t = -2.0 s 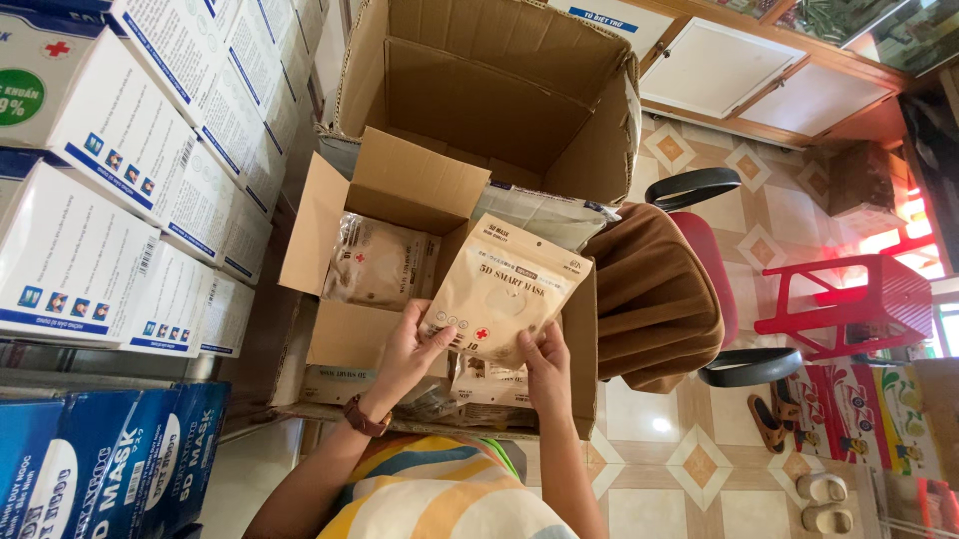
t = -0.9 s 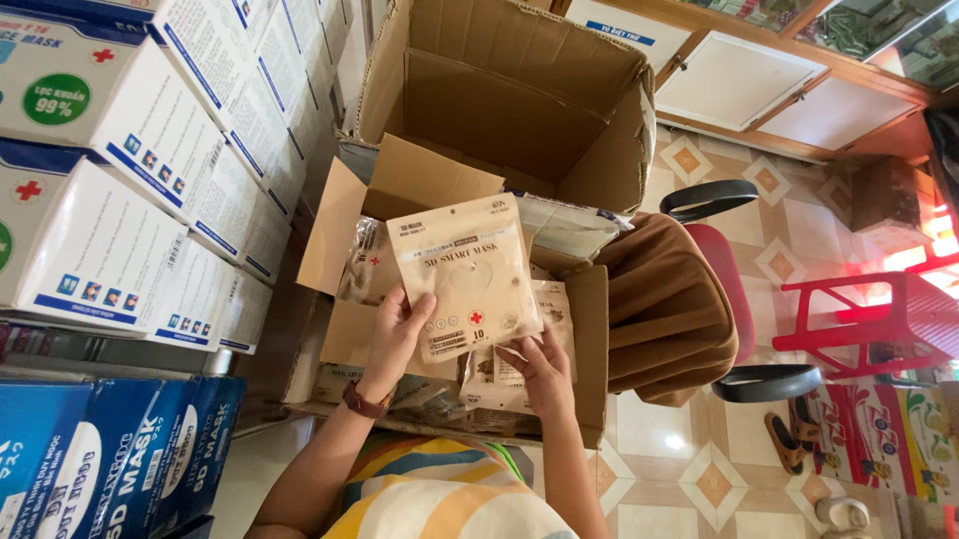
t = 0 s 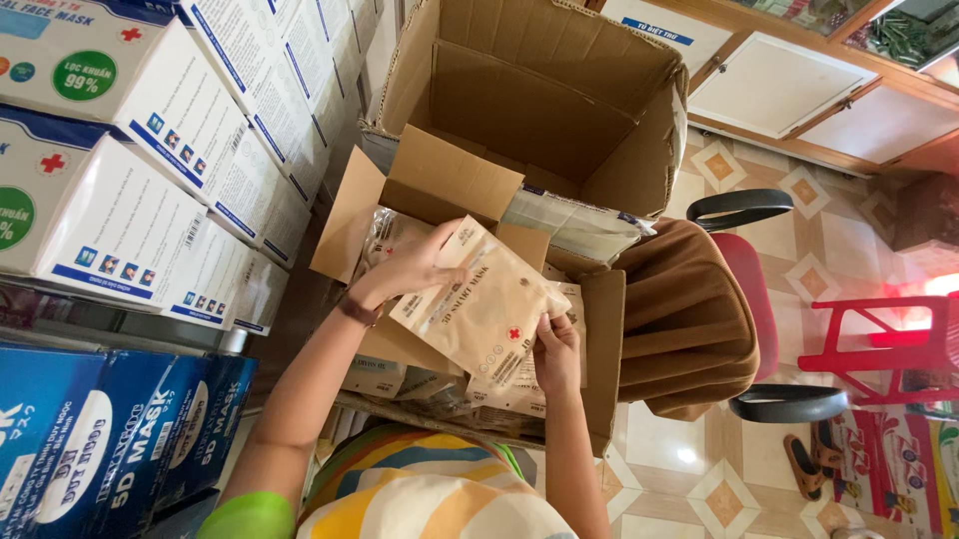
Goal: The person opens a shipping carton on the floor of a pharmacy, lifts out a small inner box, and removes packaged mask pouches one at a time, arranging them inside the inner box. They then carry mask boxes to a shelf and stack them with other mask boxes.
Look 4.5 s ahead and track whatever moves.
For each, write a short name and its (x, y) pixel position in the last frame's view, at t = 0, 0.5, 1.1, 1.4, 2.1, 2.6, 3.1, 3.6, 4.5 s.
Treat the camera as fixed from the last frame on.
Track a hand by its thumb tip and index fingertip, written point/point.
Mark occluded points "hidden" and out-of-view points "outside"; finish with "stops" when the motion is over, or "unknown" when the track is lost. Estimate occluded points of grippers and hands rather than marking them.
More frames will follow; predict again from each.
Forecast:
beige 5D mask pouch: (479, 304) (432, 249) (425, 261) (424, 262) (411, 262) stops
beige 5D mask pouch: (551, 329) (551, 329) (551, 329) (551, 329) (551, 329) (551, 329) (552, 336) (574, 317) (532, 316)
left hand: (465, 270)/(460, 214) (399, 225)/(386, 155) (401, 244)/(426, 204) (414, 244)/(421, 212) (458, 298)/(463, 264) (484, 337)/(492, 306) (486, 342)/(495, 312) (485, 343)/(494, 313) (474, 299)/(455, 241)
right hand: (546, 315)/(539, 298) (585, 324)/(585, 308) (580, 336)/(578, 324) (585, 338)/(584, 325) (539, 350)/(580, 318) (520, 356)/(563, 317) (503, 392)/(532, 325) (583, 365)/(591, 335) (556, 349)/(556, 335)

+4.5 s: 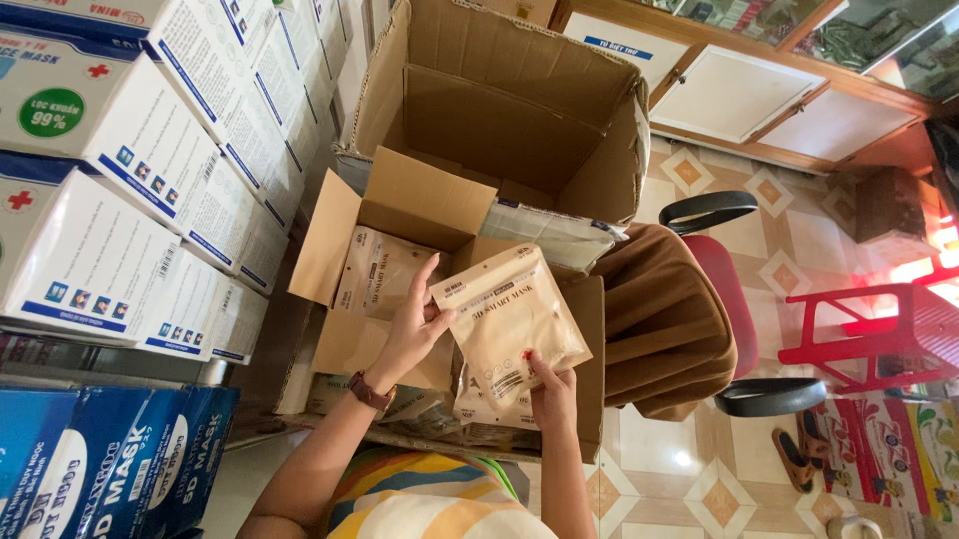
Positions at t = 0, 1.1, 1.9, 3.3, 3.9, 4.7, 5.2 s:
beige 5D mask pouch: (511, 323) (453, 244) (411, 255) (410, 285) stops
beige 5D mask pouch: (491, 401) (491, 401) (491, 401) (508, 379) (577, 368) (565, 347) (541, 364)
left hand: (456, 312)/(434, 256) (412, 248)/(408, 235) (424, 214)/(429, 220) (478, 324)/(485, 301) (522, 405)/(527, 363) (525, 388)/(533, 377) (498, 373)/(503, 355)
right hand: (540, 357)/(539, 343) (541, 351)/(539, 333) (569, 372)/(567, 357) (515, 378)/(556, 337) (577, 383)/(586, 377) (552, 412)/(557, 382) (561, 375)/(587, 332)

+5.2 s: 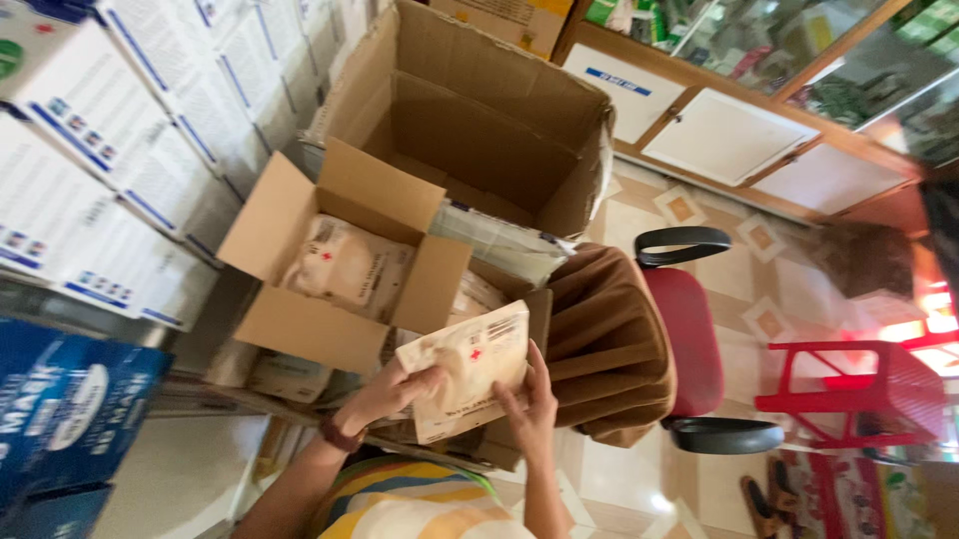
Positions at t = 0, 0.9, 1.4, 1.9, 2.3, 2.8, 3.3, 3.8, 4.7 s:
beige 5D mask pouch: (468, 370) (390, 236) (359, 246) (364, 278) (352, 270) stops
beige 5D mask pouch: hidden (473, 353) (473, 353) (473, 353) (473, 353) (471, 357) (490, 368) (516, 349) (456, 286)
left hand: (436, 377)/(445, 360) (326, 243)/(331, 237) (366, 213)/(359, 218) (367, 229)/(358, 232) (384, 278)/(386, 279) (407, 319)/(420, 300) (408, 335)/(419, 318) (457, 362)/(458, 309) (398, 291)/(405, 285)
right hand: (497, 385)/(530, 347) (484, 365)/(502, 341) (519, 383)/(537, 364) (511, 383)/(524, 365) (478, 371)/(500, 344) (462, 375)/(499, 337) (524, 373)/(527, 358) (549, 386)/(550, 368) (513, 372)/(506, 349)

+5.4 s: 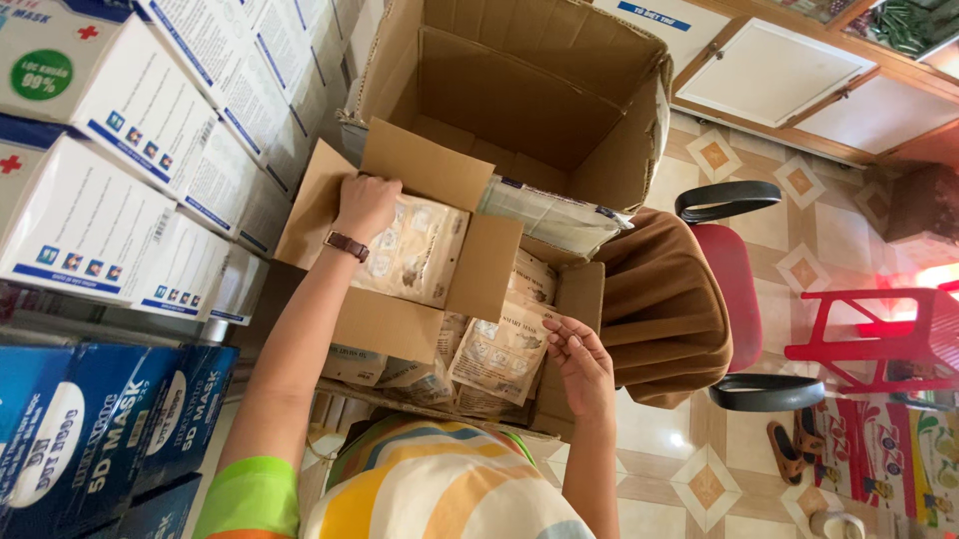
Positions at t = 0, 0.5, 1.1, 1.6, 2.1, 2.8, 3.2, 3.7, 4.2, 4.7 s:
beige 5D mask pouch: (502, 349) (502, 349) (513, 355) (520, 360) (528, 366) (572, 338) (558, 314) (554, 308) (541, 310) (538, 316)
left hand: (390, 190)/(397, 194) (397, 200)/(395, 204) (505, 323)/(518, 310) (490, 343)/(497, 331) (495, 342)/(504, 334) (502, 342)/(493, 295) (491, 323)/(494, 306) (488, 323)/(493, 304) (486, 330)/(493, 324) (482, 326)/(488, 310)
right hand: (576, 340)/(566, 320) (554, 338)/(557, 321) (516, 348)/(533, 331) (509, 353)/(523, 338) (543, 349)/(547, 337) (610, 354)/(629, 341) (581, 342)/(584, 321) (568, 341)/(562, 332) (561, 340)/(554, 329) (550, 341)/(547, 334)

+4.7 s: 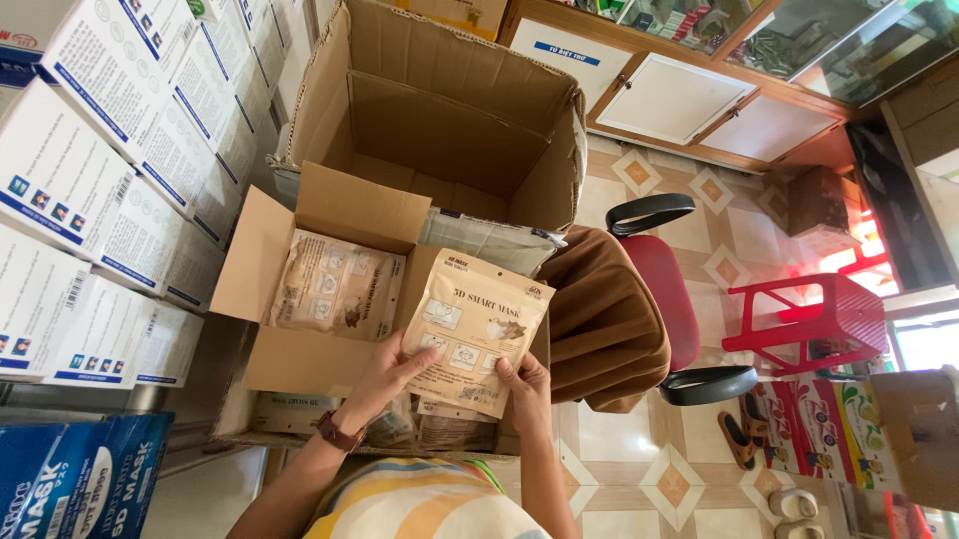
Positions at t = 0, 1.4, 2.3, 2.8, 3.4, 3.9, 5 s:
beige 5D mask pouch: (477, 332) (472, 334) (479, 342) (477, 341) (475, 341) (498, 303) (350, 275)
left hand: (433, 352)/(438, 336) (429, 346)/(440, 331) (433, 350)/(442, 337) (433, 350)/(443, 332) (431, 353)/(438, 340) (448, 371)/(435, 312) (312, 297)/(321, 277)
right hand: (501, 360)/(498, 352) (507, 356)/(496, 354) (509, 364)/(499, 360) (506, 365)/(499, 362) (503, 366)/(493, 358) (497, 345)/(507, 342) (490, 349)/(500, 325)

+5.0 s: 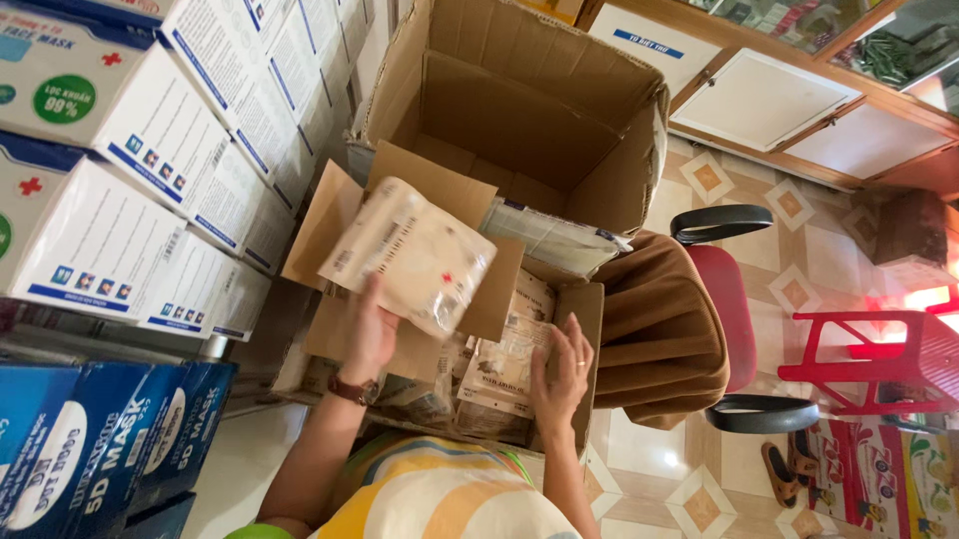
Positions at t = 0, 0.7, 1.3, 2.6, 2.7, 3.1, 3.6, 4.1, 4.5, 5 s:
beige 5D mask pouch: (409, 258) (398, 262) (399, 274) stops
beige 5D mask pouch: (527, 302) (527, 302) (527, 302) (570, 376) (573, 379) (556, 367) (535, 378) (534, 371) (530, 367) (524, 362)
left hand: (371, 275)/(380, 255) (372, 276)/(395, 266) (391, 295)/(336, 261) (480, 344)/(488, 323) (487, 348)/(492, 322) (506, 370)/(498, 323) (499, 363)/(505, 350) (499, 358)/(504, 341) (495, 354)/(499, 341) (488, 351)/(489, 340)
right hand: (538, 348)/(552, 326) (558, 352)/(561, 338) (509, 348)/(526, 302) (593, 380)/(607, 383) (597, 381)/(608, 381) (592, 378)/(599, 362) (571, 380)/(567, 369) (569, 377)/(565, 367) (564, 379)/(559, 368) (551, 385)/(547, 373)

